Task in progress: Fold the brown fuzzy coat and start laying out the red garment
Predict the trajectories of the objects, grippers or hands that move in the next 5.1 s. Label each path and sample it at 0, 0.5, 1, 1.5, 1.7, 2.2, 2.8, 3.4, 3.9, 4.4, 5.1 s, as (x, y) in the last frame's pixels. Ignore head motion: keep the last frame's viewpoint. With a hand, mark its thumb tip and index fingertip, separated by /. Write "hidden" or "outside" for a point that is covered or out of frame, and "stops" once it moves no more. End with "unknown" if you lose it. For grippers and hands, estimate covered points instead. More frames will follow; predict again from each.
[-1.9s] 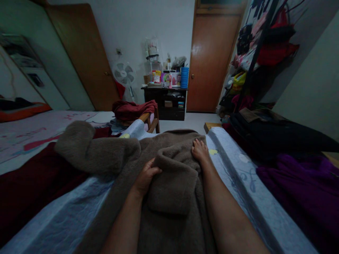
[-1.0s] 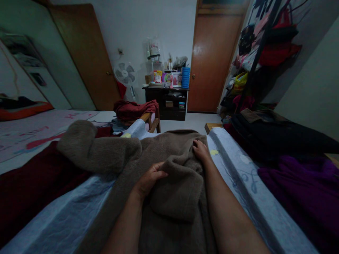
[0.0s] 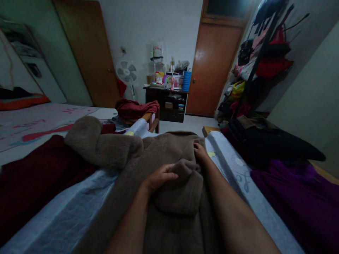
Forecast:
brown fuzzy coat: (158, 186) (158, 195) (159, 198) (159, 203) (160, 201) (160, 201) (159, 199) (160, 189) (160, 184) stops
left hand: (179, 178)/(185, 170) (179, 177)/(185, 170) (186, 174)/(191, 165) unknown
right hand: (193, 148)/(190, 145) (199, 171)/(193, 168) (193, 186)/(189, 179) (228, 217)/(216, 201) (237, 236)/(224, 216) (242, 243)/(236, 211) (239, 253)/(227, 227) (201, 153)/(199, 149) (195, 141)/(193, 145) (198, 141)/(195, 143) (198, 142)/(196, 144)

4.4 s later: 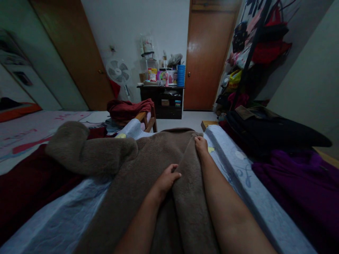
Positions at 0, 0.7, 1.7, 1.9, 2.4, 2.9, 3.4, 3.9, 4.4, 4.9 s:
brown fuzzy coat: (157, 183) (157, 185) (157, 183) (157, 183) (157, 183) (157, 184) (156, 183) (156, 184) (155, 188) (155, 191)
left hand: (181, 175)/(182, 167) (181, 173)/(184, 167) (192, 181)/(192, 166) (192, 187)/(191, 166) (193, 187)/(191, 166) (193, 189)/(190, 166) (193, 188)/(190, 167) (181, 181)/(189, 169) (181, 180)/(188, 169) (184, 174)/(184, 167)
right hand: (196, 138)/(193, 139) (195, 138)/(193, 140) (193, 141)/(191, 136) (194, 141)/(192, 136) (189, 142)/(193, 138) (191, 140)/(193, 138) (192, 137)/(192, 140) (195, 140)/(195, 137) (194, 145)/(194, 140) (187, 157)/(191, 149)

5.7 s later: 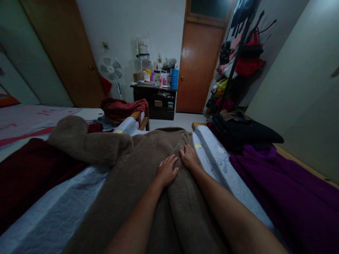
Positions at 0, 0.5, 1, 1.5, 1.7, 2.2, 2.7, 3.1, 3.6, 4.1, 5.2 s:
brown fuzzy coat: (150, 181) (149, 176) (149, 175) (149, 176) (149, 175) (149, 177) (148, 178) (149, 182) (152, 187) (154, 193) (154, 206)
left hand: (177, 168)/(178, 158) (177, 170)/(178, 158) (177, 170)/(178, 159) (177, 170)/(181, 159) (177, 171)/(181, 158) (175, 170)/(175, 157) (175, 172)/(180, 159) (177, 171)/(181, 160) (177, 172)/(182, 160) (178, 172)/(182, 160) (191, 214)/(191, 192)
right hand: (181, 150)/(184, 146) (184, 136)/(184, 139) (186, 136)/(185, 138) (187, 137)/(185, 137) (184, 138)/(182, 138) (176, 143)/(180, 144) (180, 145)/(180, 145) (179, 156)/(181, 149) (184, 173)/(188, 161) (190, 193)/(192, 177) (198, 228)/(197, 199)

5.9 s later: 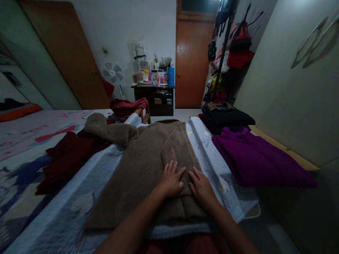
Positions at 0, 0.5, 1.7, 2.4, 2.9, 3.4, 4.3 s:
left hand: (182, 184)/(185, 168) (181, 180)/(186, 174) (180, 169)/(178, 158) (177, 165)/(175, 155) (179, 181)/(178, 167) (179, 181)/(178, 168) (176, 181)/(179, 177)
right hand: (191, 183)/(189, 172) (196, 180)/(190, 174) (185, 170)/(184, 160) (185, 170)/(184, 160) (186, 170)/(184, 160) (184, 176)/(182, 166) (187, 178)/(184, 167)

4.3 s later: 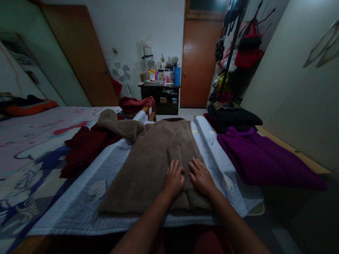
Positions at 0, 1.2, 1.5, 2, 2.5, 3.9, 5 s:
brown fuzzy coat: (161, 164) (161, 163) (161, 161) (162, 157) (162, 156) (161, 149) (161, 150)
left hand: (181, 176)/(184, 172) (185, 180)/(185, 167) (183, 179)/(183, 166) (179, 160)/(181, 156) (184, 141)/(184, 137) (177, 141)/(177, 131) (179, 141)/(181, 136)
right hand: (191, 173)/(189, 163) (186, 152)/(187, 150) (184, 146)/(187, 142) (187, 146)/(186, 143) (187, 147)/(186, 142) (179, 128)/(182, 125) (182, 124)/(185, 120)

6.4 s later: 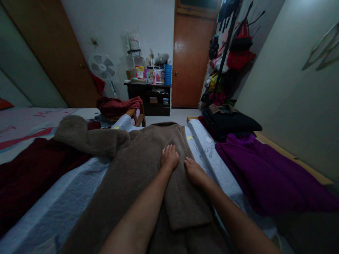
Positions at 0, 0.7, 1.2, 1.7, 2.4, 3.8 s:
brown fuzzy coat: (149, 175) (149, 182) (145, 190) (146, 192) (143, 193) (142, 185)
left hand: (176, 152)/(175, 146) (182, 178)/(183, 167) (184, 213)/(182, 188) (182, 210)/(181, 190) (168, 218)/(168, 193) (112, 146)/(97, 138)
right hand: (188, 167)/(184, 161) (189, 186)/(189, 172) (188, 193)/(189, 177) (193, 210)/(192, 192) (166, 170)/(167, 162) (165, 171)/(165, 162)

